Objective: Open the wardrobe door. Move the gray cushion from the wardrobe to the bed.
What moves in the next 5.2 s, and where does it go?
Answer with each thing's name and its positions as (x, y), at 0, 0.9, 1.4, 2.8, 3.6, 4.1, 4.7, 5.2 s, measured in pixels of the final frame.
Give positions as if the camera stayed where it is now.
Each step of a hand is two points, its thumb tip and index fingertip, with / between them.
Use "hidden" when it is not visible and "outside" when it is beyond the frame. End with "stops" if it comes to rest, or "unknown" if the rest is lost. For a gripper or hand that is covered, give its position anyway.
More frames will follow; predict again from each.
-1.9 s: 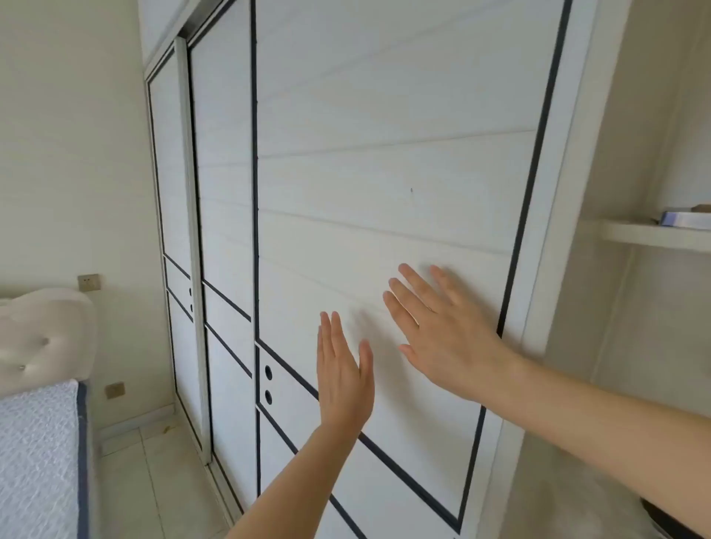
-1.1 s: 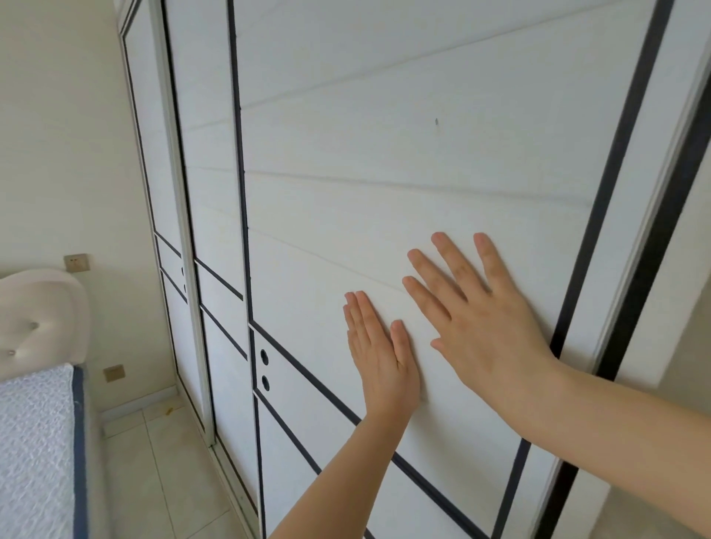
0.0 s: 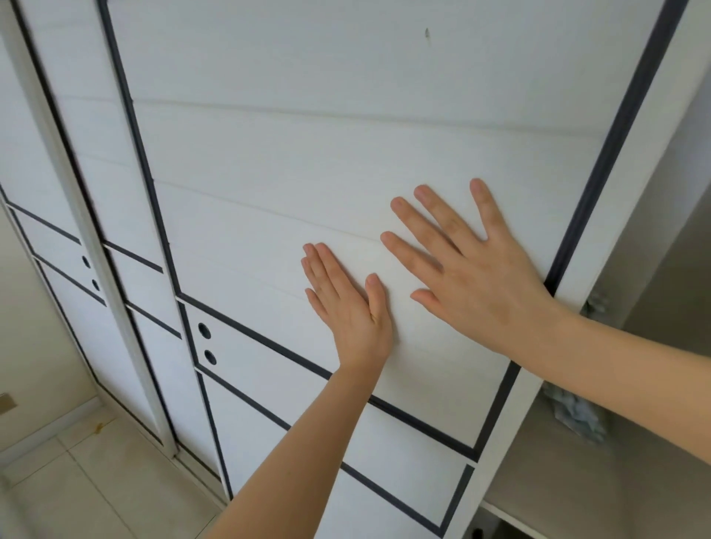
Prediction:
white sliding wardrobe door with black trim: (322, 172) (174, 148) (137, 143) (184, 200) stops
gray cushion with quilted blue panel: hidden (399, 258) (399, 258) (399, 258) (425, 280) (428, 281) (452, 295) (457, 310)
left hand: (364, 274)/(318, 247) (223, 236)/(199, 225) (183, 223)/(162, 212) (297, 296)/(304, 286) (386, 321)/(387, 334) (375, 322)/(393, 337) (370, 324)/(391, 333) (371, 292)/(346, 302)
right hand: (412, 287)/(387, 223) (234, 230)/(206, 184) (190, 217)/(163, 174) (334, 292)/(330, 271) (418, 240)/(427, 230) (421, 238)/(432, 232) (466, 237)/(472, 235) (494, 270)/(519, 266)

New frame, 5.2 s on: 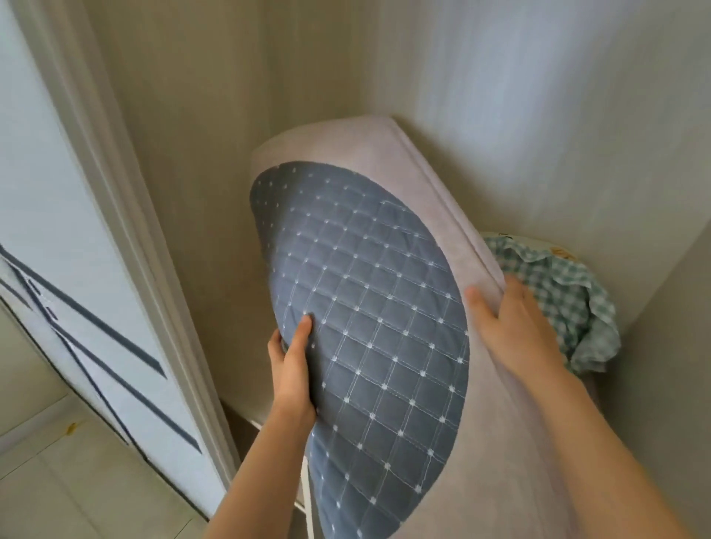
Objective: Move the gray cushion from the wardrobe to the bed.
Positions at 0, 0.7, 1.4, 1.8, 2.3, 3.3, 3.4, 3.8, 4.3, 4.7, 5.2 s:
gray cushion with quilted blue panel: (417, 350) (414, 448) outside hidden outside outside outside outside outside outside outside
left hand: (310, 319)/(288, 324) (309, 458)/(220, 401) unknown
right hand: (471, 287)/(506, 276) (518, 443)/(563, 405) outside unknown

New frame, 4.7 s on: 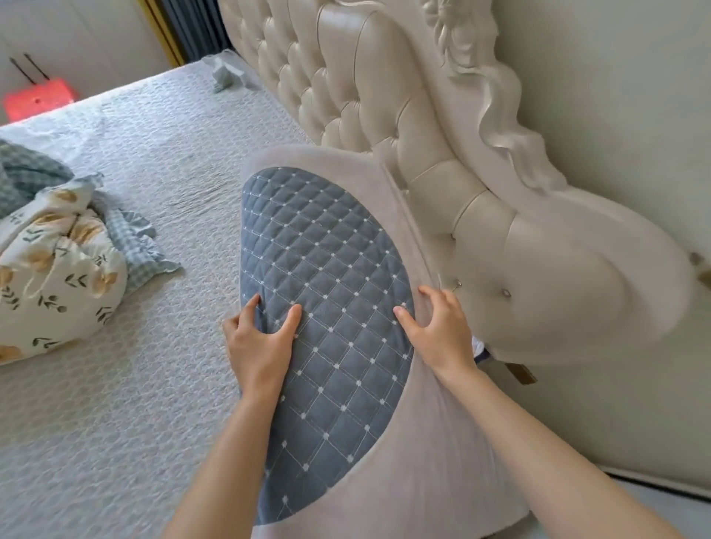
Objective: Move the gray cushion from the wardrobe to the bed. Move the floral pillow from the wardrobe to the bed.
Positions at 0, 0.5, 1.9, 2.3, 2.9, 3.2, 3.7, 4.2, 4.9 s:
gray cushion with quilted blue panel: (355, 333) (352, 317) (342, 265) (335, 249) (345, 242) (345, 242) (345, 242) hidden hidden
left hand: (296, 304)/(254, 292) (307, 277)/(271, 277) (348, 305)/(317, 306) (344, 298)/(313, 298) (332, 341)/(335, 335) (285, 390)/(290, 383) outside outside unknown
right hand: (399, 306)/(421, 288) (380, 260)/(396, 245) (402, 300)/(413, 314) (394, 297)/(407, 307) (369, 309)/(382, 291) (313, 346)/(310, 330) outside outside outside

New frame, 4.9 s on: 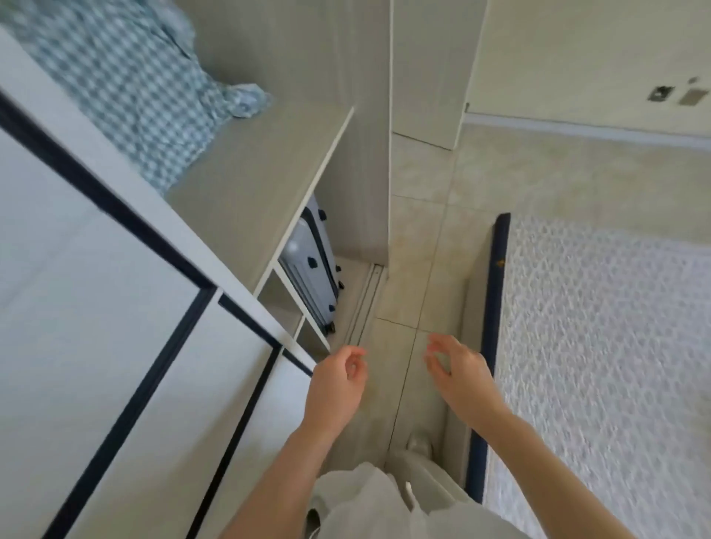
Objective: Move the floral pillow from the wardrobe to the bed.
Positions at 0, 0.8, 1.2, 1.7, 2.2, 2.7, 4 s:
floral pillow with checked back and ruffle: (122, 83) (122, 83) (122, 83) (122, 83) (84, 33) (68, 52) (186, 97)
left hand: (362, 363)/(365, 353) (300, 189)/(297, 175) (253, 170)/(247, 161) (178, 128)/(159, 117) (28, 60)/outside (39, 66)/outside (186, 124)/(146, 157)
right hand: (427, 353)/(427, 335) (317, 151)/(312, 145) (273, 125)/(265, 122) (195, 63)/(182, 59) outside (77, 40)/outside (204, 115)/(190, 124)

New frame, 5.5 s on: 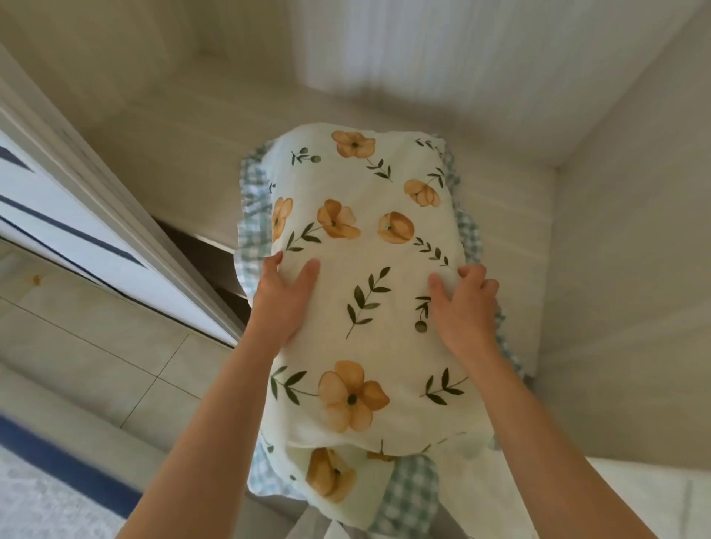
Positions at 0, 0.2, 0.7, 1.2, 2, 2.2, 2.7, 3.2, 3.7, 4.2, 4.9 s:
floral pillow with checked back and ruffle: (367, 306) (371, 326) (386, 398) (302, 534) outside outside outside outside outside outside outside
left hand: (313, 257)/(278, 254) (314, 280)/(271, 291) (326, 374)/(259, 373) outside outside outside outside outside outside outside outside
right hand: (433, 274)/(464, 269) (439, 291)/(474, 286) (432, 352)/(462, 311) (369, 443)/(386, 380) outside outside outside outside outside outside outside

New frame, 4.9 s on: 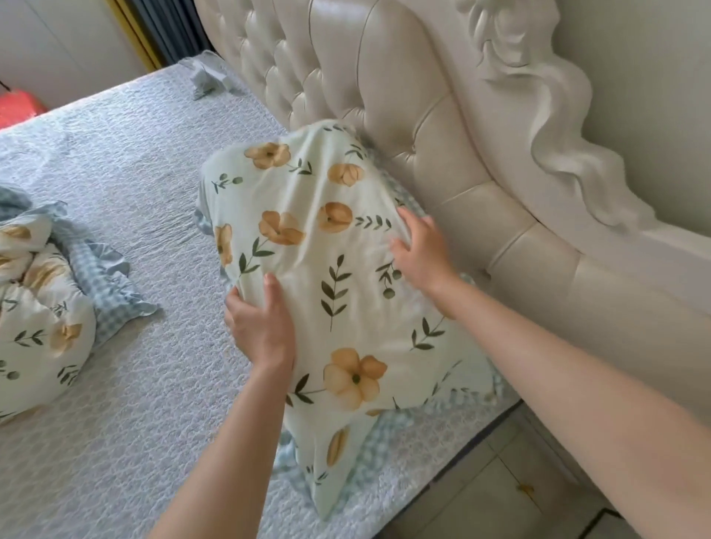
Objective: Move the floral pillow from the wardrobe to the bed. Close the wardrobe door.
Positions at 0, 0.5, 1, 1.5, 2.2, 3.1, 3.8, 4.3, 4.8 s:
floral pillow with checked back and ruffle: (333, 283) (339, 262) (334, 254) (334, 257) (341, 295) (341, 295) hidden hidden hidden
left hand: (266, 274)/(238, 286) (330, 295)/(288, 281) (330, 283)/(296, 303) (326, 303)/(302, 310) (290, 501)/(296, 492) unknown
right hand: (392, 235)/(401, 206) (390, 269)/(409, 244) (401, 258)/(432, 249) (409, 280)/(436, 256) (326, 429)/(324, 397) outside unknown

